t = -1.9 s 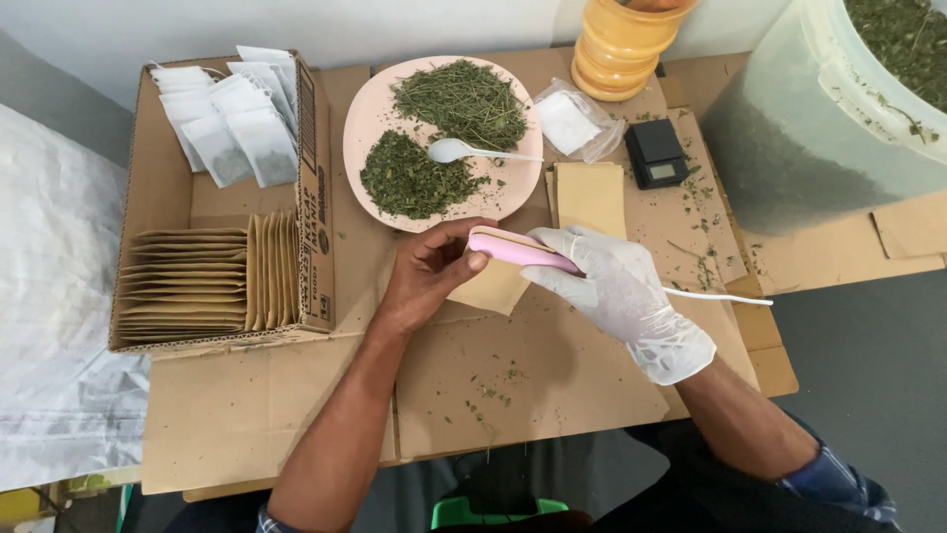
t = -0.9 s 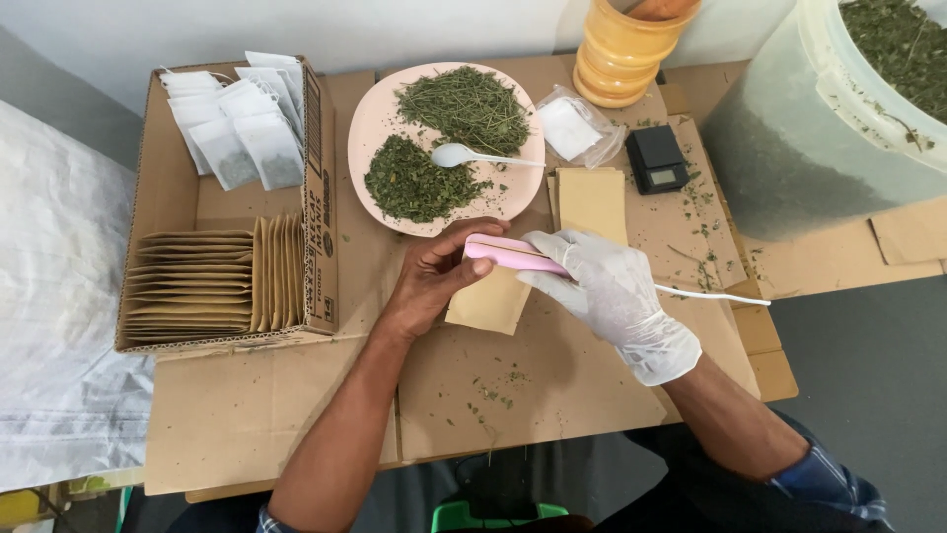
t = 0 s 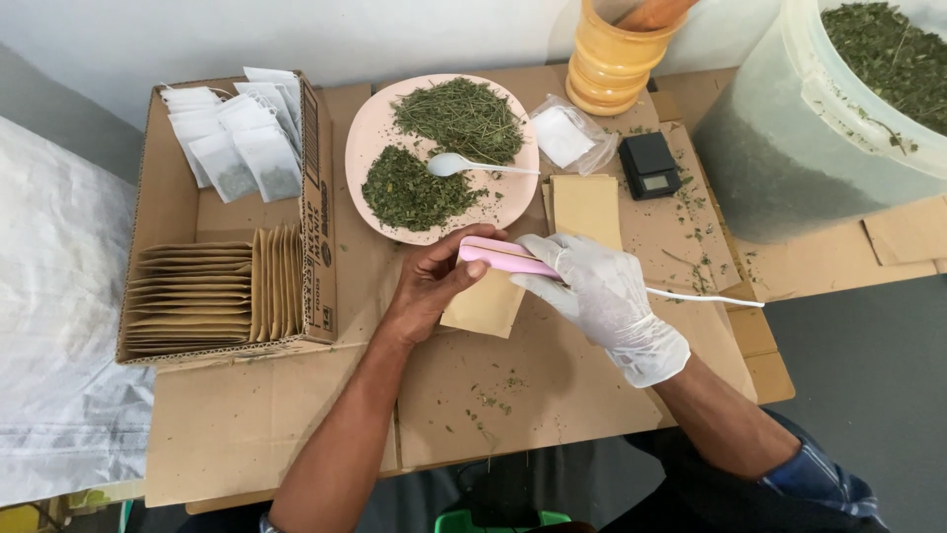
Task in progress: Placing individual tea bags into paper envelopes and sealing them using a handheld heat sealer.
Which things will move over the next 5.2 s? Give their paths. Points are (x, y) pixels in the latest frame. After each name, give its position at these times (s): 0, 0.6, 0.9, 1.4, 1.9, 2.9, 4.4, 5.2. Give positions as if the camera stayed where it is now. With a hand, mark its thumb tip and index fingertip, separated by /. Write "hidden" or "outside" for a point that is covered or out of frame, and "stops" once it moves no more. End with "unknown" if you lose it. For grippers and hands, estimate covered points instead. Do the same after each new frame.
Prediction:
pink handheld heat sealer: (524, 262) (527, 257) (528, 254) (526, 247) (521, 245) (521, 235) (518, 247) (518, 249)
brown paper envelope: (484, 301) (487, 289) (487, 283) (482, 277) (490, 260) stops
left hand: (486, 266)/(492, 229) (486, 265)/(491, 231) (503, 281)/(505, 275) (483, 271)/(495, 264) (480, 267)/(489, 254) (482, 275)/(492, 259) stops
right hand: (518, 275)/(518, 241) (518, 274)/(522, 235) (520, 272)/(521, 233) (521, 265)/(525, 227) (519, 265)/(522, 227) (519, 254)/(525, 218) (516, 262)/(513, 247) (523, 263)/(516, 252)

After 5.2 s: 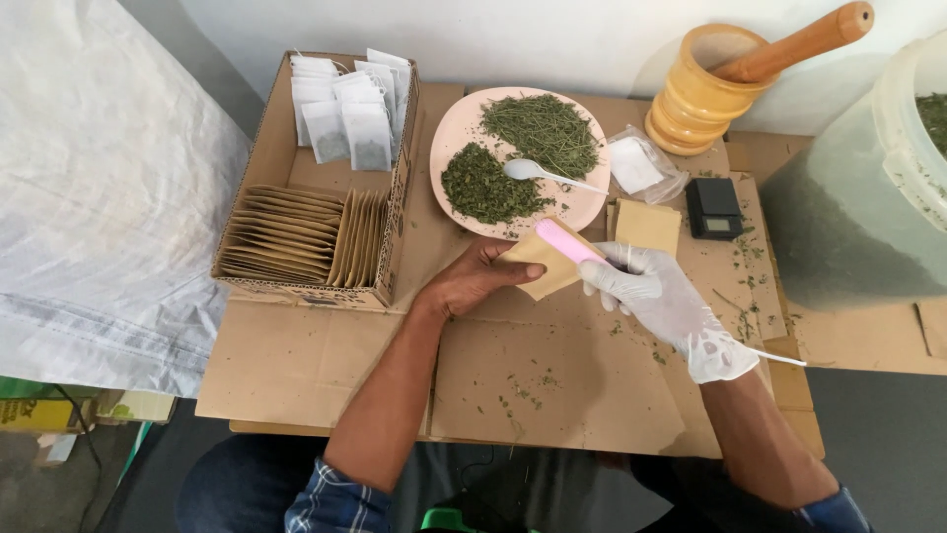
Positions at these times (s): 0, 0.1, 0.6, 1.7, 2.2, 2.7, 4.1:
pink handheld heat sealer: (582, 255) (582, 254) (594, 245) stops
left hand: (539, 275)/(545, 260) (540, 274)/(546, 259) (543, 272)/(547, 262) (520, 217)/(541, 252) (523, 227)/(548, 242) (520, 228)/(544, 241) (511, 236)/(528, 251)
right hand: (585, 267)/(578, 258) (584, 267)/(577, 257) (583, 259)/(590, 238) (577, 257)/(594, 226) stops

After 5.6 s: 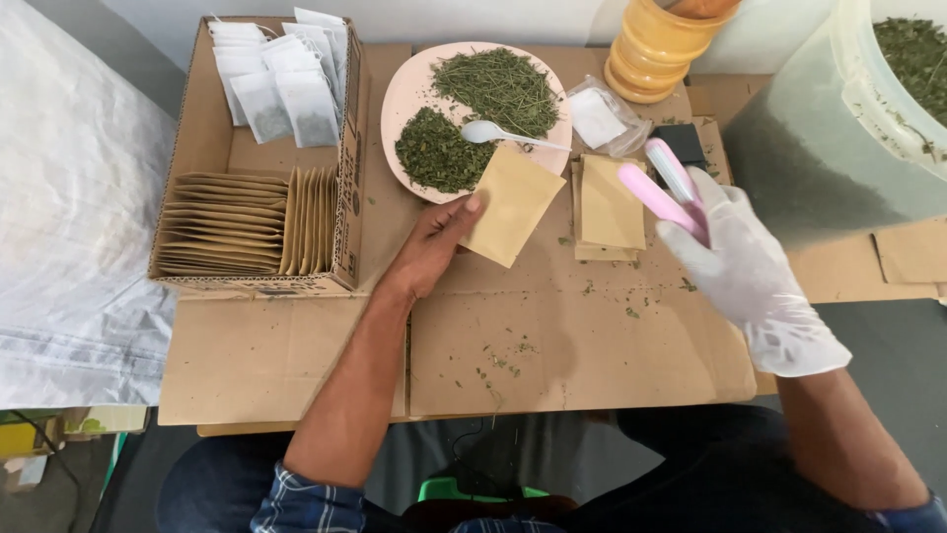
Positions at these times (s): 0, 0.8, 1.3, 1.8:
pink handheld heat sealer: (675, 203) (683, 235) (671, 245) (655, 257)
brown paper envelope: (511, 204) (496, 193) (479, 172) (476, 161)
left hand: (477, 202)/(491, 189) (458, 185)/(481, 174) (439, 179)/(465, 168) (424, 174)/(455, 159)
right hand: (668, 228)/(672, 186) (666, 261)/(702, 225) (595, 200)/(593, 175) (508, 159)/(506, 151)

